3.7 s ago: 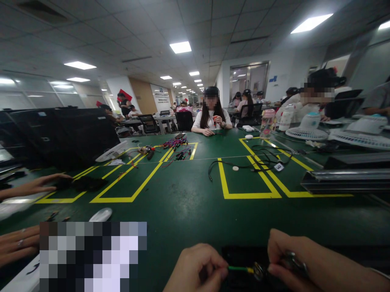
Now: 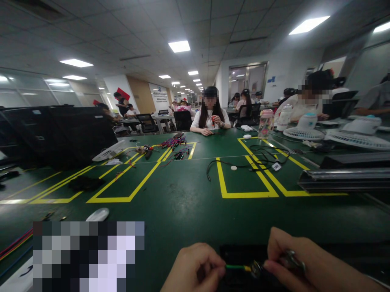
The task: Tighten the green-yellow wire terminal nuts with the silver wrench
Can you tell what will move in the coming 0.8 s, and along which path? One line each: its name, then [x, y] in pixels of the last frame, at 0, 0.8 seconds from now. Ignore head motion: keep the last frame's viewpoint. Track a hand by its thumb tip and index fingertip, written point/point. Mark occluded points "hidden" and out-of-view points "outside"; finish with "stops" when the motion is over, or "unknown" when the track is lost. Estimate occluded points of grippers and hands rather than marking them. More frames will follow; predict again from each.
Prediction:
right hand: [271, 263]/[274, 271] [271, 254]/[282, 267]

